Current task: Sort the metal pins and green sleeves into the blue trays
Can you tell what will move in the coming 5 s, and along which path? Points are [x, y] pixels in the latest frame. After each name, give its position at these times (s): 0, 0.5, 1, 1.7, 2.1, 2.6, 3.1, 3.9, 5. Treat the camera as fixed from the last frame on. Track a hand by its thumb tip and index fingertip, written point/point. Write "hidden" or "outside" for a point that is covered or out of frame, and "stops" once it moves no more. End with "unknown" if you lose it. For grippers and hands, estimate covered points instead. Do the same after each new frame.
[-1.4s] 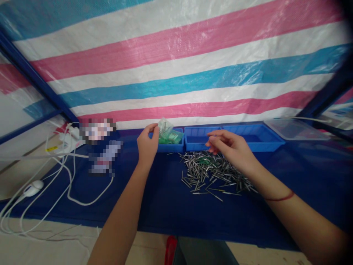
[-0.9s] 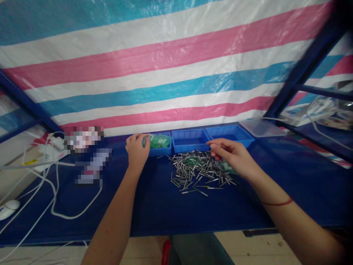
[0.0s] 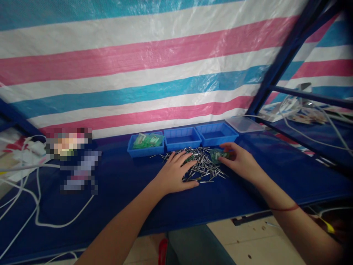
small bag of green sleeves: [218, 155] [175, 143] [175, 146] [177, 142] [175, 144] [147, 135] [152, 139] stops
small bag of green sleeves: [184, 160] [184, 160] [184, 160] [184, 160] [184, 160] [184, 160] [184, 160] [178, 157] [178, 143]
left hand: [200, 187]/[199, 163] [169, 146]/[169, 143] [170, 147]/[171, 144] [167, 142]/[170, 143] [169, 147]/[169, 143] [138, 138]/[137, 134] [151, 140]/[151, 135] [175, 158]/[182, 152] [170, 146]/[170, 149]
right hand: [220, 156]/[221, 147] [178, 146]/[179, 135] [179, 143]/[181, 146] [184, 136]/[182, 142] [180, 144]/[181, 137] [189, 135]/[190, 129] [193, 147]/[191, 149] [181, 158]/[181, 159] [185, 139]/[186, 141]

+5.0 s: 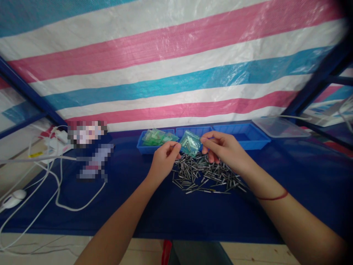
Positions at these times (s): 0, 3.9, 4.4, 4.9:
small bag of green sleeves: [190, 144] [159, 138] stops
right hand: [199, 140]/[201, 142] [200, 155]/[200, 155] [203, 149]/[202, 150] [207, 146]/[198, 139]

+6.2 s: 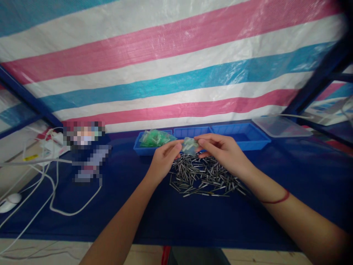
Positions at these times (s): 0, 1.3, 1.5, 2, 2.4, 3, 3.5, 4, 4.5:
small bag of green sleeves: [189, 146] [155, 138] stops
pile of metal pins: [203, 175] [203, 175] [203, 175] [203, 175] [201, 173] [200, 172] [197, 172] [191, 172] [194, 174]
left hand: [181, 146]/[184, 142] [137, 141]/[137, 133] [139, 139]/[143, 132] [151, 138]/[154, 134] [192, 200]/[186, 162] [194, 198]/[187, 160] [178, 178]/[167, 156] [187, 185]/[180, 163] [202, 209]/[190, 166]
right hand: [198, 142]/[194, 141] [202, 140]/[202, 135] [203, 139]/[203, 134] [211, 140]/[208, 140] [215, 197]/[216, 159] [211, 180]/[216, 151] [211, 183]/[214, 155] [204, 188]/[201, 168] [204, 170]/[208, 170]

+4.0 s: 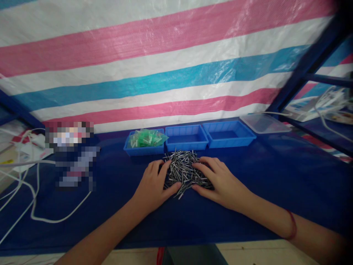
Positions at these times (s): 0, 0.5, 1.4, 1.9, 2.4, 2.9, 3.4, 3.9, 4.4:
metal pin: hidden hidden hidden [183, 210] [184, 210] [181, 152] [180, 154] stops
left hand: [179, 184]/[172, 163] [194, 207]/[182, 165] [193, 204]/[179, 160] [166, 194]/[166, 184] [179, 210]/[180, 210] [177, 152]/[179, 155] [178, 157]/[179, 156] stops
right hand: [195, 186]/[193, 166] [195, 168]/[199, 168] [210, 153]/[203, 151] [243, 185]/[236, 183] [185, 159]/[182, 158] [183, 151]/[183, 157] [183, 153]/[183, 161] [182, 156]/[181, 157] [184, 158]/[185, 158]

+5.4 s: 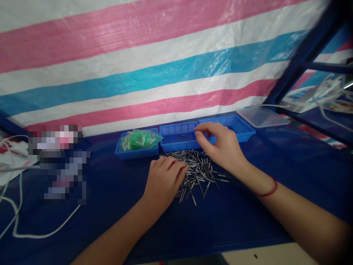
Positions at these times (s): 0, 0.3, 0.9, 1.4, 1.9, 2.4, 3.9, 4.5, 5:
left hand: [187, 170]/[187, 169] [171, 163]/[173, 163] [160, 190]/[155, 191] [175, 165]/[175, 170] [179, 165]/[181, 165] [173, 163]/[174, 162] [166, 188]/[166, 189] [173, 168]/[173, 170] [176, 166]/[178, 168]
right hand: [198, 134]/[195, 134] [187, 154]/[185, 156] [177, 178]/[180, 183] [175, 166]/[175, 166] [178, 163]/[177, 163] [179, 161]/[176, 160] [183, 158]/[178, 157] [175, 173]/[176, 174] [178, 164]/[177, 163]

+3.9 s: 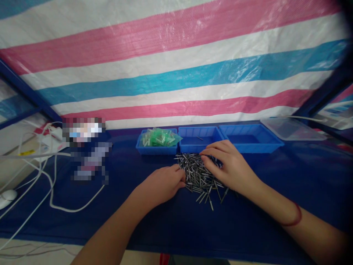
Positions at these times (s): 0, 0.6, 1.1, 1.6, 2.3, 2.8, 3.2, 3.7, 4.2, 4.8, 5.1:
metal pin: hidden [196, 165] [197, 161] [197, 158] [208, 141] [204, 143] [204, 143] [204, 143] [204, 143] hidden hidden
metal pin: hidden hidden hidden hidden hidden hidden [195, 171] [197, 167] [197, 165] [204, 139] [205, 140]
left hand: [184, 185]/[183, 186] [194, 166]/[194, 168] [197, 164]/[198, 167] [195, 162]/[192, 161] [182, 200]/[167, 198] [181, 177]/[180, 183] [194, 172]/[193, 179] [199, 172]/[197, 177] [199, 172]/[196, 171] [195, 167]/[194, 162] [182, 161]/[184, 161]
right hand: [204, 159]/[199, 156] [198, 171]/[198, 172] [200, 162]/[199, 162] [202, 161]/[196, 159] [214, 140]/[213, 138] [198, 168]/[196, 169] [197, 170]/[197, 169] [200, 166]/[197, 165] [201, 167]/[198, 165] [210, 146]/[208, 147] [212, 142]/[211, 138]

